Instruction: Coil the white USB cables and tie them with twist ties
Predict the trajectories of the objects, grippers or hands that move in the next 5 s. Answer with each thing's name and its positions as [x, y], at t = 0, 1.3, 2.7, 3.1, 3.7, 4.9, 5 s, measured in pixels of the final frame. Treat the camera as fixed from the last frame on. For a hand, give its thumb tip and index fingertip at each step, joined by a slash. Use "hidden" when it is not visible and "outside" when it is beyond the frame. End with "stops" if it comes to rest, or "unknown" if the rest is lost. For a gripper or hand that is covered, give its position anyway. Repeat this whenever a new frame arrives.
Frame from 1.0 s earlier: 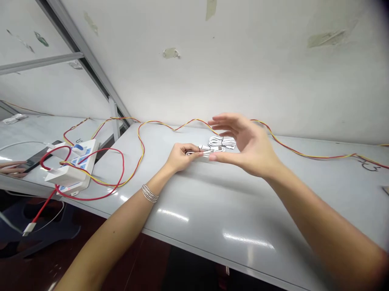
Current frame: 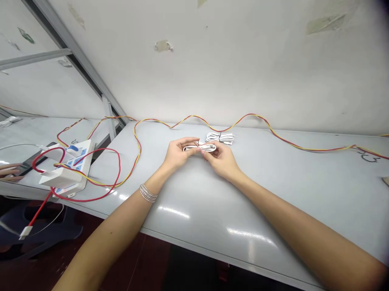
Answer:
left hand: [203, 149]/[200, 139] [204, 154]/[204, 153] [194, 143]/[196, 146] [199, 144]/[201, 147] stops
right hand: [200, 151]/[202, 148] [201, 150]/[202, 149] [202, 150]/[201, 145] [193, 166]/[197, 154] [196, 158]/[196, 156] [195, 156]/[200, 148] [196, 156]/[198, 147]

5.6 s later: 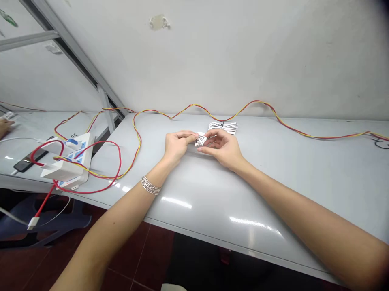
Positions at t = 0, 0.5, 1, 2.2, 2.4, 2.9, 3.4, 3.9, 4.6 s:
left hand: [201, 135]/[197, 136] [199, 129]/[196, 130] [199, 143]/[200, 138] [200, 138]/[201, 144] [204, 142]/[203, 144] [204, 144]/[198, 134] [207, 146]/[199, 143] [206, 138]/[199, 147] [200, 141]/[197, 143]
right hand: [197, 150]/[205, 138] [207, 135]/[211, 131] [202, 139]/[208, 136] [212, 143]/[211, 143] [211, 143]/[211, 143] [208, 139]/[204, 137] [203, 140]/[205, 143] [204, 137]/[213, 139] [203, 140]/[207, 133]

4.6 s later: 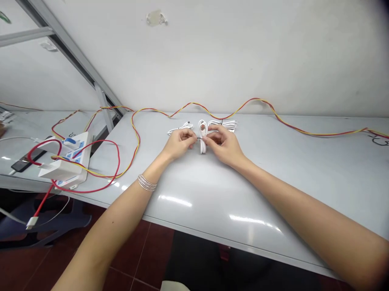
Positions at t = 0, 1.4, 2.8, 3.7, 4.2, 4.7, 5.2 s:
coiled white USB cable: [202, 137] [195, 134] [200, 136] [203, 138] [204, 138] [202, 138] [200, 137]
black twist tie: [200, 138] [194, 131] [200, 136] [203, 137] [203, 137] [202, 138] [199, 136]
left hand: [199, 139]/[196, 141] [192, 130]/[190, 133] [199, 137]/[196, 134] [202, 138]/[199, 137] [203, 138]/[199, 138] [200, 138]/[199, 136] [199, 136]/[197, 134]
right hand: [202, 138]/[206, 131] [197, 153]/[191, 149] [199, 143]/[203, 144] [201, 141]/[207, 144] [200, 141]/[210, 145] [198, 144]/[204, 145] [198, 149]/[201, 143]

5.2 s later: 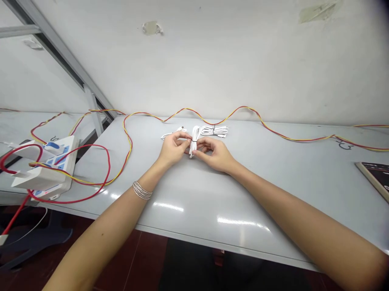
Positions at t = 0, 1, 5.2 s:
right hand: [192, 153]/[195, 147] [194, 143]/[199, 144] [195, 142]/[202, 151]

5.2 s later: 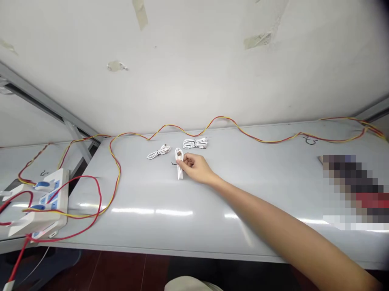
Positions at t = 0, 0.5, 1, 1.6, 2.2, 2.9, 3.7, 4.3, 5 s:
coiled white USB cable: [179, 163] [179, 163] [179, 164] [182, 157] [182, 158] [183, 158] [181, 156] stops
black twist tie: [175, 164] [175, 163] [175, 165] [180, 157] [179, 157] [181, 158] [180, 156] [180, 156] [171, 151]
right hand: [176, 162]/[184, 168] [176, 162]/[184, 168] [175, 162]/[184, 168] [180, 154]/[185, 161] [180, 154]/[187, 161] [180, 152]/[187, 162] [180, 151]/[187, 160] [176, 159]/[183, 156] [182, 160]/[181, 157]

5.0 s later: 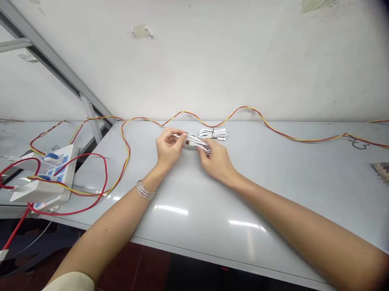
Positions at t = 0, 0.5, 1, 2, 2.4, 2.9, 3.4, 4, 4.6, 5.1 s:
coiled white USB cable: [198, 143] [204, 138] [202, 139] [197, 141] [197, 142] [196, 141] [196, 143] [193, 136] [198, 144] [198, 144]
black twist tie: [188, 137] [188, 133] hidden hidden hidden hidden hidden [197, 147] hidden hidden
left hand: [188, 134]/[184, 135] [186, 138]/[183, 139] [200, 141]/[198, 153] [202, 143]/[196, 145] [203, 144]/[198, 145] [199, 142]/[197, 141] [202, 143]/[197, 145] [179, 125]/[182, 132] [199, 139]/[197, 140] [201, 142]/[196, 142]
right hand: [199, 148]/[197, 146] [202, 141]/[203, 142] [201, 140]/[202, 146] [199, 145]/[200, 153] [200, 145]/[204, 152] [198, 143]/[198, 142] [196, 151]/[193, 139] [211, 137]/[215, 137] [197, 144]/[208, 146] [197, 144]/[208, 141]

